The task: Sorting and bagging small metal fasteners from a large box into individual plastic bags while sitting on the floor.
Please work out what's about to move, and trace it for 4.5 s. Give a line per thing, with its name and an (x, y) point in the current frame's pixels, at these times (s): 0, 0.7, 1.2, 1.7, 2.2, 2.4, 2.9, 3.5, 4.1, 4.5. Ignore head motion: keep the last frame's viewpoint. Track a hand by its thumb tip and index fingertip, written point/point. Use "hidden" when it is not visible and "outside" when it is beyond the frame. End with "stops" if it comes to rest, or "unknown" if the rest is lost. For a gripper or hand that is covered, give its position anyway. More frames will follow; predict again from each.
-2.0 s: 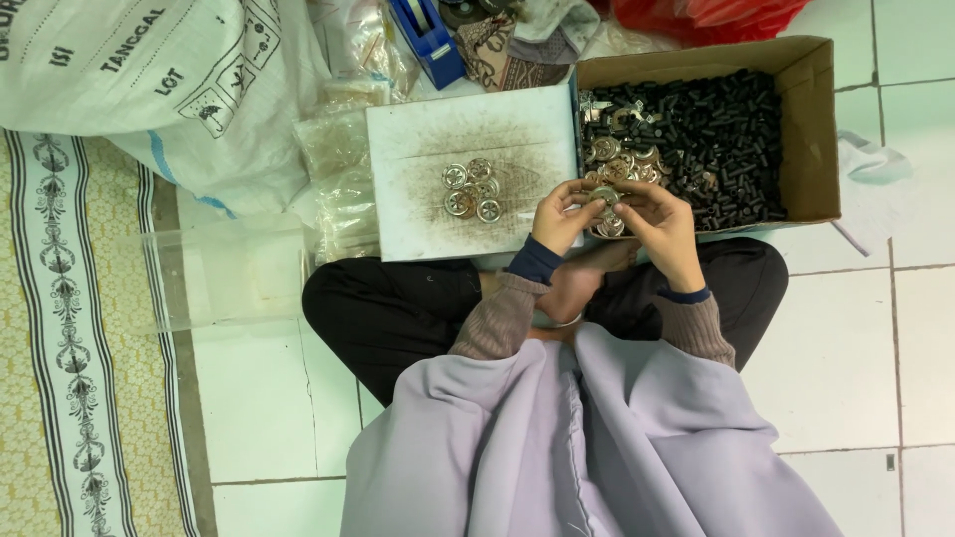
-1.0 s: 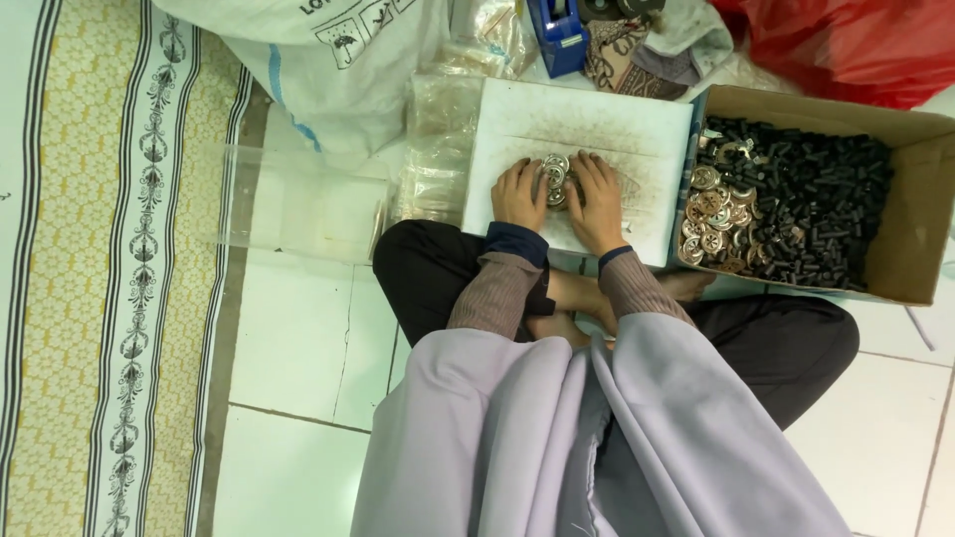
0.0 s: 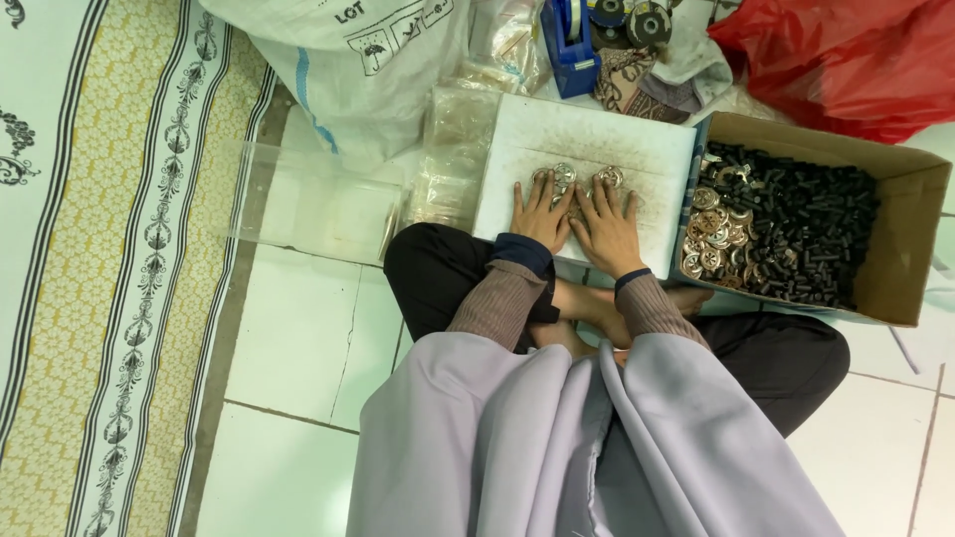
clear plastic bag: (452, 157) (452, 157) (452, 149) (528, 110) (550, 189) (547, 197) (538, 209) (533, 192) (540, 194) (537, 200)
round metal fastener: hidden hidden hidden hidden hidden hidden (576, 207) (569, 213) (627, 200) (628, 205)
left hand: (568, 213)/(574, 184) (449, 178)/(447, 180) (440, 153)/(438, 146) (486, 153)/(490, 142) (494, 174)/(477, 172) (510, 216)/(490, 215) (507, 223)/(506, 223) (501, 198)/(510, 192) (586, 221)/(577, 204) (599, 228)/(592, 216)
right hand: (571, 219)/(576, 186) (587, 183)/(597, 162) (585, 190)/(600, 165) (542, 222)/(551, 183) (585, 218)/(583, 214) (581, 224)/(591, 232) (561, 238)/(567, 236) (564, 226)/(561, 204) (613, 202)/(622, 184) (619, 208)/(630, 190)

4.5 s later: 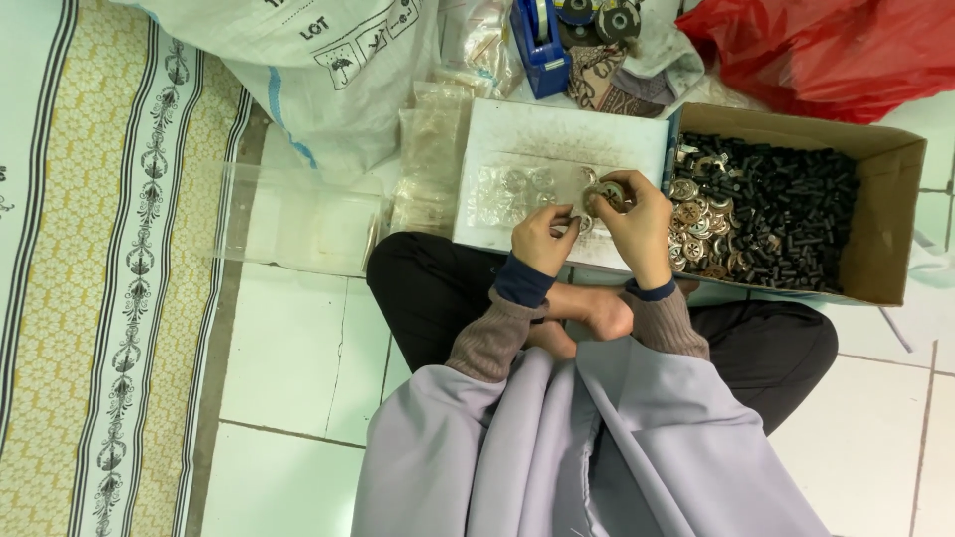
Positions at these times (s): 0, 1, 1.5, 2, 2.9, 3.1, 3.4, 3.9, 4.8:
clear plastic bag: (515, 197) (515, 157) (498, 154) (517, 172) (453, 182) (468, 181) (464, 164) (532, 176) (538, 187)
round metal fastener: hidden (579, 221) (574, 211) (601, 165) hidden hidden hidden hidden hidden
round metal fastener: (582, 179) (582, 179) (582, 179) hidden hidden (572, 201) (579, 199) (581, 200) hidden
left hand: (578, 221)/(570, 210) (471, 163)/(471, 162) (484, 163)/(485, 159) (548, 184)/(546, 179) (374, 189)/(387, 184) (436, 176)/(439, 170) (416, 168)/(435, 166) (513, 175)/(514, 169) (529, 181)/(529, 177)
right hand: (595, 200)/(605, 181) (602, 174)/(595, 156) (570, 225)/(572, 197) (606, 161)/(618, 150) (568, 210)/(575, 172) (570, 215)/(570, 192) (568, 216)/(581, 192) (568, 214)/(576, 202) (562, 167)/(552, 142)

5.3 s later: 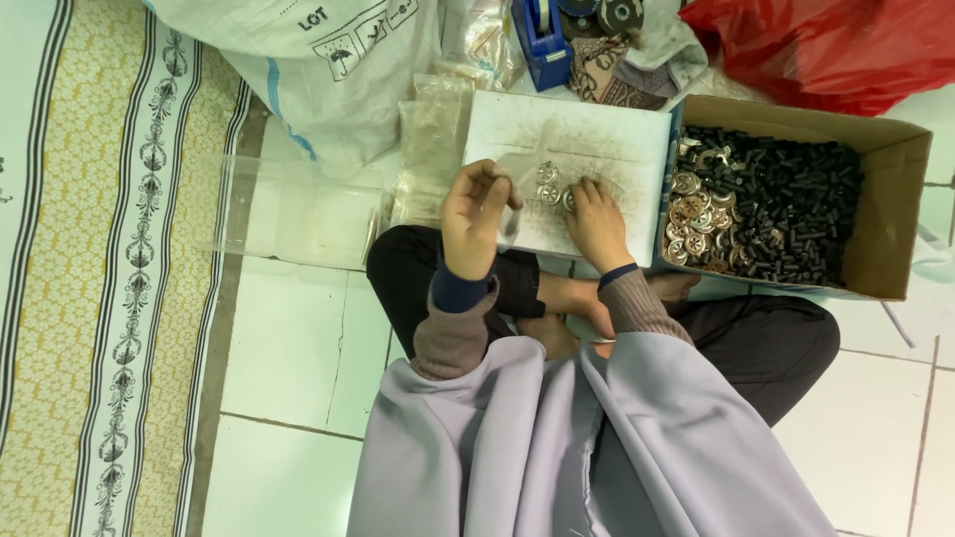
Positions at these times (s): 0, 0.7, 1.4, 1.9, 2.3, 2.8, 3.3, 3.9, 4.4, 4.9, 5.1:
clear plastic bag: (519, 179) (534, 194) (530, 187) (497, 185) (509, 193) (525, 186) (530, 199) (493, 184) (480, 171) (537, 184) (533, 187)
round metal fastener: (548, 194) (548, 194) (548, 194) (555, 195) (559, 195) (601, 154) (553, 192) hidden hidden hidden hidden
round metal fastener: (546, 173) (546, 173) (542, 179) (540, 183) (552, 196) (571, 155) (546, 193) hidden hidden hidden hidden
round metal fastener: (520, 175) (520, 175) hidden hidden hidden hidden hidden hidden (521, 190) (578, 151) (537, 187)
left hand: (501, 183)/(503, 175) (524, 203)/(529, 199) (498, 160)/(502, 161) (469, 166)/(472, 172) (482, 162)/(480, 168) (501, 166)/(503, 173) (522, 168)/(520, 177) (445, 139)/(446, 156) (446, 157)/(450, 167) (514, 166)/(515, 173) (515, 162)/(517, 170)
right hand: (566, 212)/(572, 187) (575, 191)/(581, 179) (588, 155)/(570, 144) (548, 204)/(533, 185) (556, 205)/(566, 183) (577, 161)/(591, 149) (552, 194)/(546, 187) (540, 170)/(537, 157) (523, 196)/(521, 182) (591, 148)/(567, 148) (555, 165)/(532, 136)

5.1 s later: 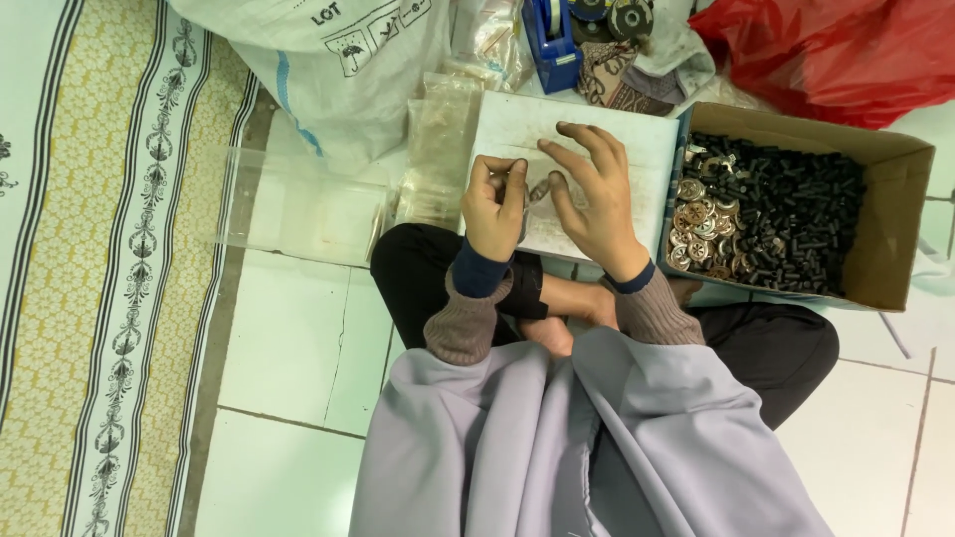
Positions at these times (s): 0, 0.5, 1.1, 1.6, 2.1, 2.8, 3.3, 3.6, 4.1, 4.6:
clear plastic bag: (537, 189) (518, 176) (590, 157) (582, 155) (568, 135) (621, 147) (618, 174) (603, 163) (592, 189) (597, 187)
left hand: (519, 164)/(521, 172) (467, 169)/(477, 178) (481, 175)/(469, 131) (569, 240)/(572, 228) (584, 238)/(583, 222) (595, 231)/(568, 180) (590, 216)/(588, 182) (589, 215)/(602, 201) (566, 201)/(550, 159) (604, 233)/(580, 234)
right hand: (559, 167)/(538, 138) (571, 183)/(577, 141) (556, 184)/(554, 187) (580, 226)/(570, 201) (612, 230)/(614, 192) (620, 212)/(631, 208) (619, 232)/(616, 214) (594, 227)/(585, 198) (605, 215)/(608, 207) (619, 210)/(621, 200)

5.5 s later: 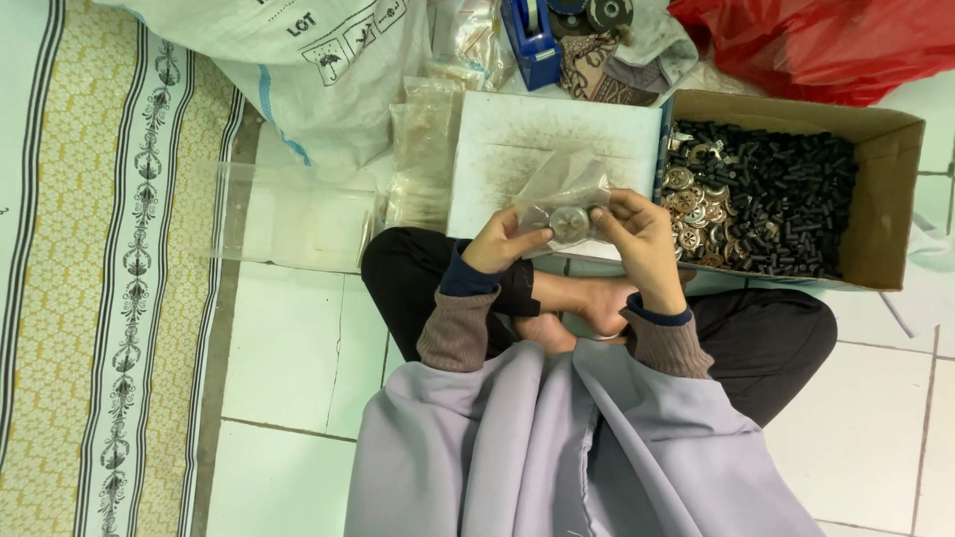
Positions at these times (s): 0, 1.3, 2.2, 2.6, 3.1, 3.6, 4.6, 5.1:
clear plastic bag: (566, 197) (583, 173) (603, 155) (582, 209) (597, 243) (590, 244) (590, 244) (579, 235)
left hand: (547, 235)/(554, 212) (557, 223)/(544, 201) (552, 217)/(558, 216) (563, 221)/(548, 218) (572, 247)/(568, 239) (570, 242)/(561, 233) (564, 243)/(549, 209) (546, 225)/(545, 217)
right hand: (594, 213)/(590, 198) (600, 226)/(606, 176) (606, 227)/(605, 220) (616, 219)/(606, 219) (620, 228)/(616, 224) (607, 238)/(611, 229) (629, 231)/(633, 230) (626, 226)/(624, 224)

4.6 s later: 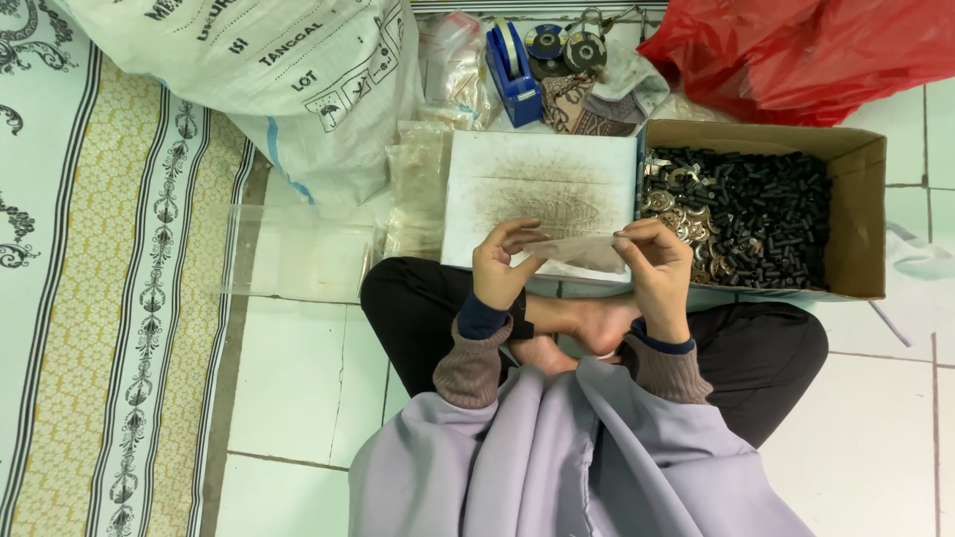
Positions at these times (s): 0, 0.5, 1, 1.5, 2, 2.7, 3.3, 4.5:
clear plastic bag: (579, 254) (568, 245) (569, 227) (535, 186) (539, 185) (544, 198) (548, 207) (550, 206)
left hand: (554, 253)/(539, 222) (535, 236)/(535, 228) (533, 215)/(533, 205) (503, 146)/(471, 123) (550, 246)/(539, 215) (540, 233)/(534, 200) (532, 156)/(517, 134) (531, 153)/(526, 154)
right hand: (614, 239)/(618, 238) (610, 233)/(609, 232) (622, 216)/(613, 215) (564, 180)/(567, 157) (546, 249)/(539, 221) (546, 230)/(548, 199) (564, 153)/(581, 124) (580, 147)/(568, 150)

